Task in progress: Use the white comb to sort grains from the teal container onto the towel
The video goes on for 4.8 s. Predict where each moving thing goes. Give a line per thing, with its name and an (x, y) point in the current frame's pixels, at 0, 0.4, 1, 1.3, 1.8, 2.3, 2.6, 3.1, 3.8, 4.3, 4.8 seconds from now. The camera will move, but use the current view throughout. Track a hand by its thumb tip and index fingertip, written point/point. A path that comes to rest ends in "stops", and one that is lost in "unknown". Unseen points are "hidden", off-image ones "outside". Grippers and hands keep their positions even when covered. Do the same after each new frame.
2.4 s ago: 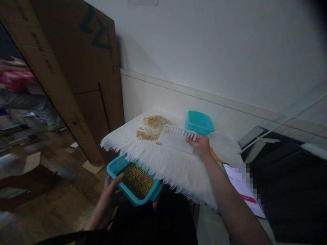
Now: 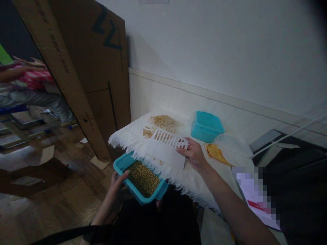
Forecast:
white plastic comb: (168, 148) (167, 150) (166, 149) (176, 144) (162, 134) (151, 128) (151, 129) (150, 129) (154, 131) (160, 135) (158, 136)
teal container of green beans: (142, 178) (142, 178) (142, 178) (142, 178) (137, 176) (128, 173) (126, 172) (127, 172) (123, 170) stops
left hand: (129, 169)/(123, 168) (130, 169)/(123, 168) (130, 169)/(123, 169) (130, 169)/(124, 169) (126, 168)/(120, 168) (118, 166)/(112, 166) (116, 165)/(109, 167) (116, 165)/(108, 166) (113, 164)/(105, 166) (111, 162)/(105, 162) (112, 162)/(106, 162)
right hand: (174, 151)/(178, 142) (173, 151)/(176, 143) (173, 150)/(176, 144) (182, 144)/(187, 139) (167, 135)/(172, 129) (155, 130)/(156, 122) (156, 130)/(157, 123) (155, 131)/(156, 122) (160, 131)/(162, 126) (164, 135)/(170, 132) (163, 136)/(168, 133)

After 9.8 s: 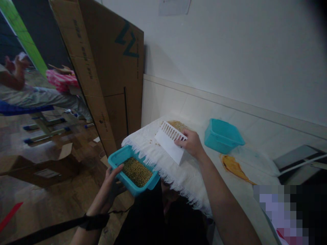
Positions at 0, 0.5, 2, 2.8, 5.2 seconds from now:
white plastic comb: (171, 142) (168, 142) (166, 146) (176, 135) (162, 143)
right hand: (176, 142)/(180, 140) (173, 142)/(179, 141) (170, 146)/(177, 144) (180, 135)/(187, 135) (168, 145)/(172, 145)

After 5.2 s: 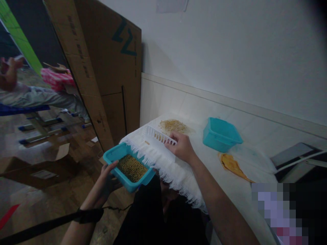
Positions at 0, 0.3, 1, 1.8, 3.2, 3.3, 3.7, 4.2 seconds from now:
white plastic comb: (161, 142) (161, 143) (176, 138) (174, 140) (176, 143) (175, 143) (173, 145) (174, 140)
teal container of green beans: (129, 167) (130, 169) (140, 177) (140, 176) (139, 175) stops
left hand: (119, 161)/(115, 160) (121, 162)/(116, 162) (131, 168)/(126, 167) (130, 168)/(126, 167) unknown
right hand: (167, 144)/(171, 145) (168, 144)/(175, 142) (181, 140)/(187, 138) (179, 141)/(185, 139) (181, 143)/(188, 140) (181, 143)/(187, 141) (177, 146)/(185, 143) (180, 142)/(187, 140)

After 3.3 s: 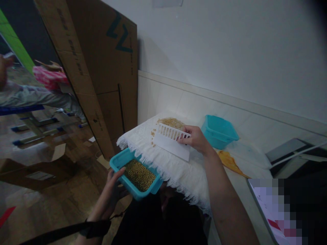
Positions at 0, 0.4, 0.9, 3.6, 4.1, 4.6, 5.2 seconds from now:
white plastic comb: (172, 141) (170, 143) (171, 138) (177, 142) (169, 145) (192, 131) (199, 143)
teal container of green beans: (136, 174) (135, 173) (135, 173) hidden (137, 174) (140, 176) (143, 178)
right hand: (177, 141)/(184, 138) (174, 144)/(182, 140) (177, 140)/(183, 138) (182, 143)/(191, 140) (175, 148)/(184, 144) (197, 129)/(206, 127) (207, 137)/(212, 139)

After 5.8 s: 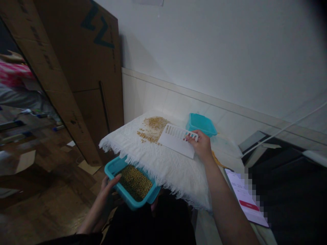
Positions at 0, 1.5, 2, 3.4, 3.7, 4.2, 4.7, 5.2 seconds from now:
white plastic comb: (178, 140) (170, 143) (168, 155) (164, 148) (163, 149) (162, 152) (162, 147) (157, 144)
right hand: (185, 136)/(189, 137) (176, 140)/(180, 139) (177, 155)/(171, 154) (172, 150)/(168, 148) (170, 150)/(166, 149) (168, 152)/(165, 151) (168, 148)/(164, 148) (162, 145)/(160, 145)

